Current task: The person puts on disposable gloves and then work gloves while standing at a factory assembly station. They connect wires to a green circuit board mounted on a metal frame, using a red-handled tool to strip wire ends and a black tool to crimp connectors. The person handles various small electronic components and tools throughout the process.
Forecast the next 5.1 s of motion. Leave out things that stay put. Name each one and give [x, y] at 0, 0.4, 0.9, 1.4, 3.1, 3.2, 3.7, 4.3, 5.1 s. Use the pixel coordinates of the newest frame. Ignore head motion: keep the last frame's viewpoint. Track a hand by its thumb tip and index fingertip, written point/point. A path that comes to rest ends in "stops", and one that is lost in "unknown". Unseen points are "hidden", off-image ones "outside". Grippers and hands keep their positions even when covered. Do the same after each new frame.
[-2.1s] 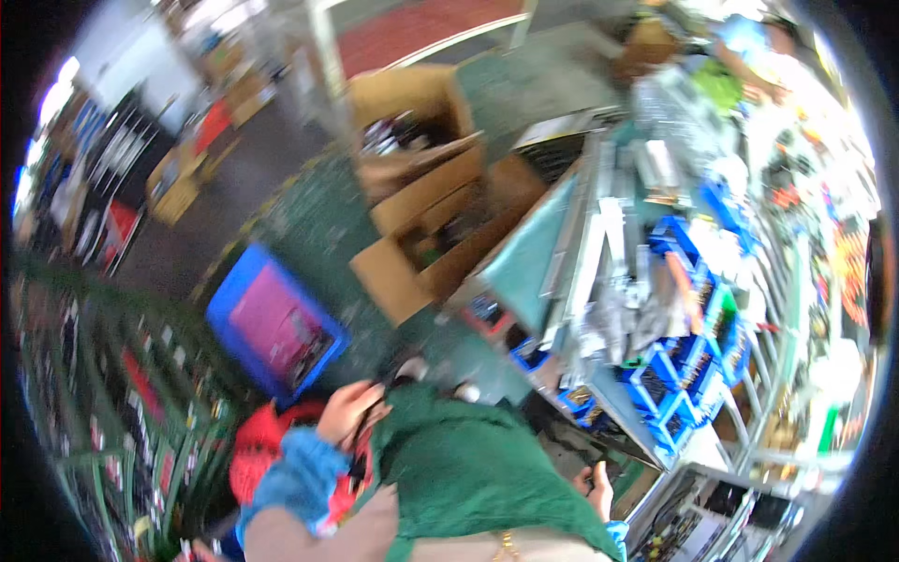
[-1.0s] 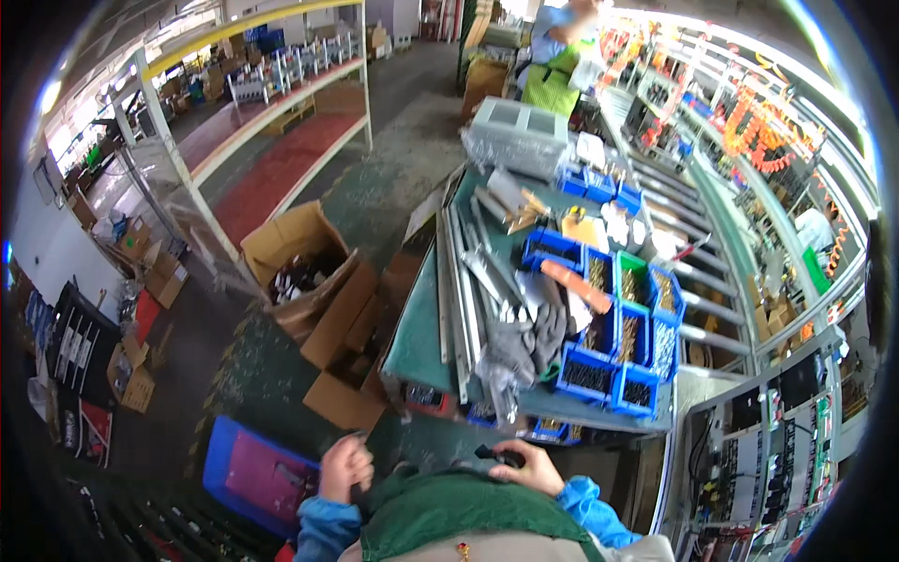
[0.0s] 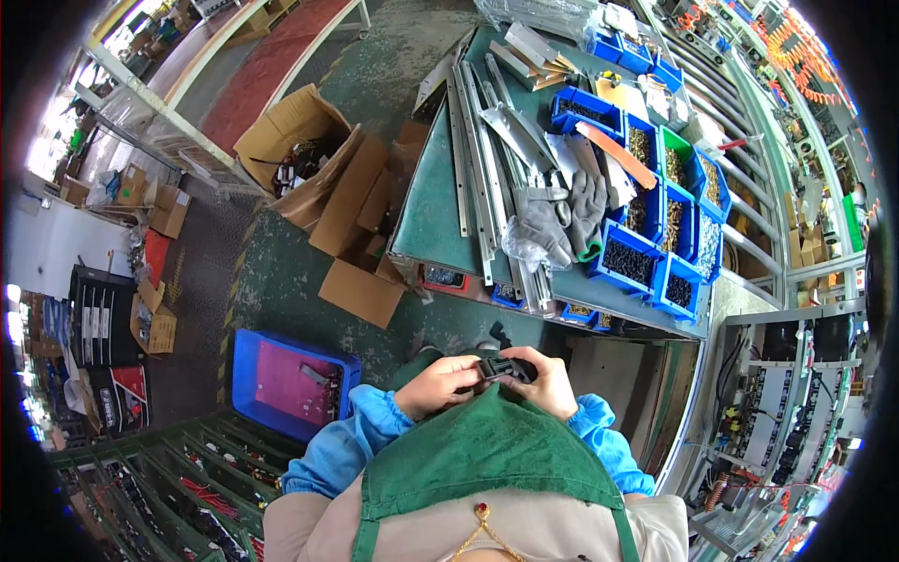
clear disposable plastic glove: [528, 247] [528, 247] [528, 247] [528, 247] [528, 247] [531, 248] [583, 188] [591, 208] [522, 149]
left hand: [481, 374]/[492, 379] [481, 378]/[493, 386] [470, 368]/[474, 381] [470, 370]/[468, 385] [475, 317]/[479, 305] [480, 272]/[487, 266] [556, 185]/[557, 173] [564, 159]/[591, 174] [466, 137]/[486, 133]
right hand: [501, 383]/[506, 356] [508, 383]/[502, 361] [517, 381]/[509, 359] [519, 390]/[508, 362] [534, 283]/[536, 246] [534, 240]/[532, 220] [612, 202]/[608, 189] [622, 188]/[608, 179] [560, 235]/[557, 228]

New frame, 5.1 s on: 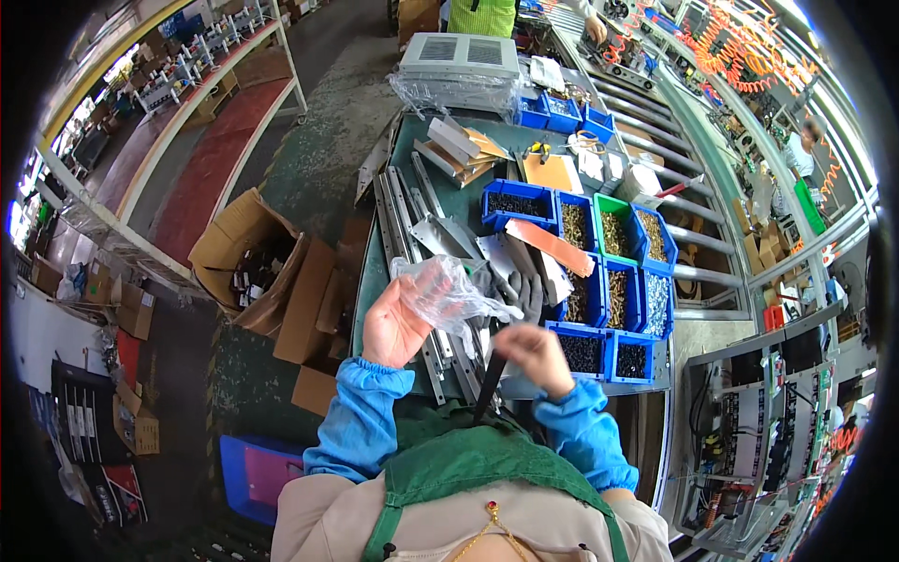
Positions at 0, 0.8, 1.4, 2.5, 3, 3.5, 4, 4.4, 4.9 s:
clear disposable plastic glove: [447, 292] [499, 303] [531, 312] [562, 324] [565, 326] [563, 330] [570, 348] [570, 349] [585, 347]
left hand: [393, 281]/[411, 277] [489, 315]/[492, 292] [525, 352]/[520, 341] [559, 395]/[557, 387] [551, 390]/[552, 381] [553, 399]/[555, 390] [524, 341]/[522, 333] [512, 324]/[510, 323] [554, 423]/[560, 413]
right hand: [500, 348]/[497, 342] [500, 347]/[491, 335] [522, 349]/[513, 331] [604, 320]/[568, 298] [626, 322]/[571, 291] [617, 315]/[568, 283] [621, 327]/[560, 299] [623, 331]/[567, 302] [647, 332]/[604, 284]

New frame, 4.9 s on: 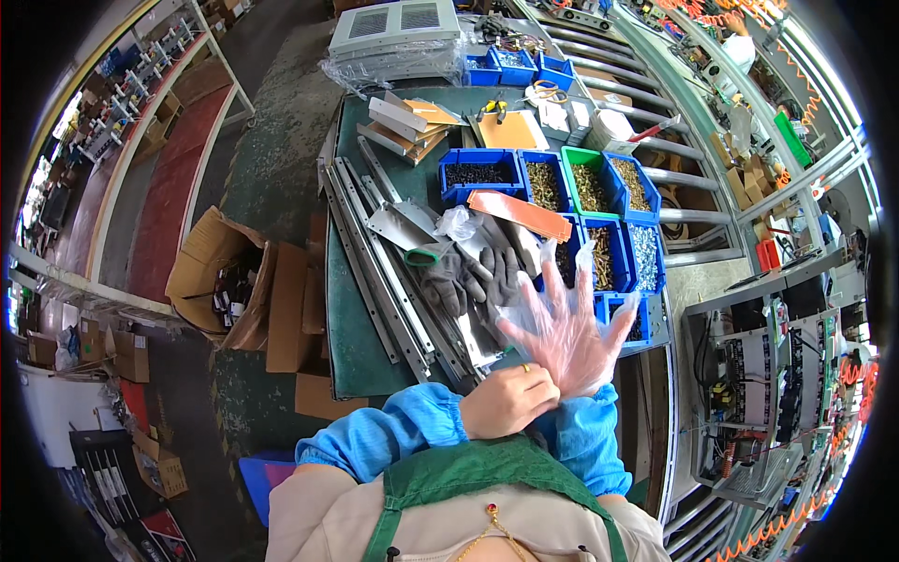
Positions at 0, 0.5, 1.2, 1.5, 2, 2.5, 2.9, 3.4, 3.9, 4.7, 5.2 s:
clear disposable plastic glove: [457, 223] [457, 223] [464, 231] [468, 228] [515, 375] [550, 419] [601, 481] [616, 488] [653, 502] [671, 452] [671, 470]
left hand: [550, 409]/[554, 399] [503, 299]/[498, 287] [449, 222]/[459, 214] [449, 225]/[470, 214] [514, 372]/[505, 371] [549, 377]/[567, 388] [598, 473]/[606, 461] [620, 468]/[614, 466] [634, 513]/[640, 514] [676, 436]/[675, 445] [660, 478]/[679, 472]
right hand: [638, 303]/[583, 255] [557, 341]/[582, 278] [506, 350]/[501, 339] [526, 352]/[526, 341] [500, 393]/[535, 356] [600, 446]/[594, 439] [608, 496]/[607, 491] [613, 495]/[633, 487] [656, 511]/[668, 512] [643, 469]/[657, 463] [643, 492]/[652, 489]

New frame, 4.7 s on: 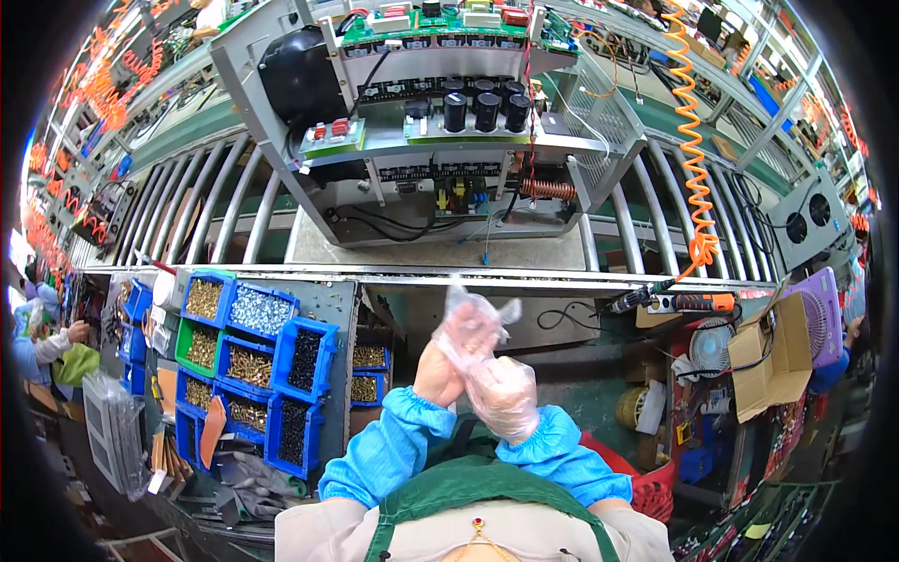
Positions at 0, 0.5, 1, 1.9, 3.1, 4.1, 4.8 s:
clear disposable plastic glove: [471, 326] [502, 322] [535, 329] hidden hidden hidden hidden
grey work glove with green cuff: [267, 481] [267, 481] [267, 481] [267, 481] [267, 481] [267, 481] [236, 481]
grey work glove with green cuff: [240, 502] [240, 502] [240, 502] [240, 502] [240, 502] [240, 502] [215, 495]
left hand: [449, 319]/[472, 306] [515, 332]/[515, 304] [522, 305]/[547, 301] [446, 344]/[455, 351] [431, 377]/[434, 376] [352, 435]/[353, 422] [232, 496]/[221, 491]
right hand: [474, 377]/[467, 364] [510, 377]/[507, 370] [537, 372]/[550, 357] [514, 360]/[515, 367] [534, 368]/[530, 371] [496, 395]/[498, 397] [399, 454]/[391, 447]

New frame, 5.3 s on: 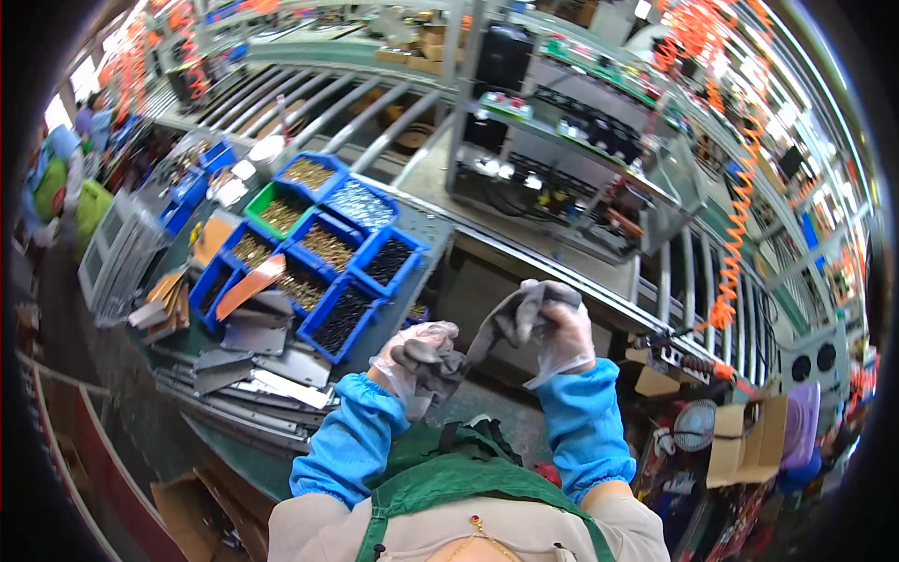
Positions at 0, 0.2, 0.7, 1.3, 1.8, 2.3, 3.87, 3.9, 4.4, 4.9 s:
grey work glove with green cuff: [520, 312] [562, 324] [581, 359] [604, 371] [614, 358] [629, 349] [668, 357] [674, 354] [670, 343] [646, 346]
grey work glove with green cuff: [431, 364] [462, 365] [545, 381] hidden hidden hidden [618, 334] [615, 332] [602, 404] [623, 372]
left hand: [440, 334]/[451, 330] [466, 354]/[461, 344] [556, 369]/[556, 359] [606, 365]/[595, 368] [616, 350]/[604, 356] [626, 368]/[622, 365] [619, 313]/[616, 312] [618, 308]/[614, 307] [622, 384]/[624, 387] [631, 385]/[626, 380]
right hand: [543, 305]/[536, 287] [596, 313]/[587, 298] [583, 358]/[570, 353] [600, 372]/[600, 370] [614, 360]/[621, 361] [629, 351]/[614, 347] [684, 346]/[661, 315] [697, 345]/[672, 310] [704, 328]/[695, 292] [688, 328]/[657, 293]

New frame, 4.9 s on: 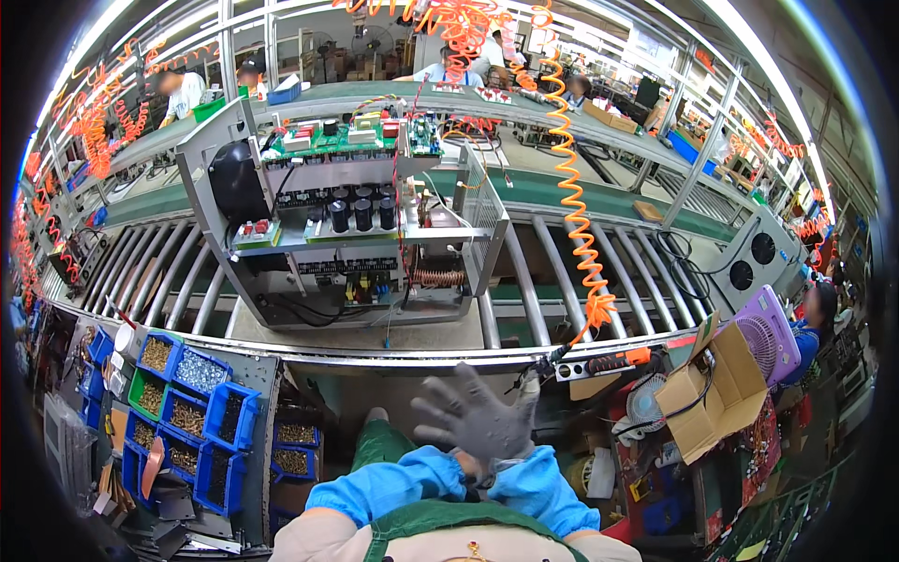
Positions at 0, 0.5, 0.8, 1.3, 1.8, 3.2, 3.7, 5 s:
grey work glove with green cuff: [477, 449] [480, 409] [470, 391] [469, 408] [477, 419] [474, 457] [480, 453] [504, 377]
left hand: [513, 444]/[508, 439] [470, 373]/[473, 379] [427, 340]/[446, 353] [447, 410]/[448, 393] [481, 443]/[481, 411] [471, 454]/[470, 440] [480, 461]/[483, 447] [504, 349]/[531, 354]
right hand: [533, 376]/[461, 365] [504, 390]/[498, 366] [497, 395]/[488, 379] [503, 413]/[500, 395] [473, 432]/[472, 406] [482, 443]/[485, 432] [483, 440]/[478, 447] [476, 424]/[477, 419]

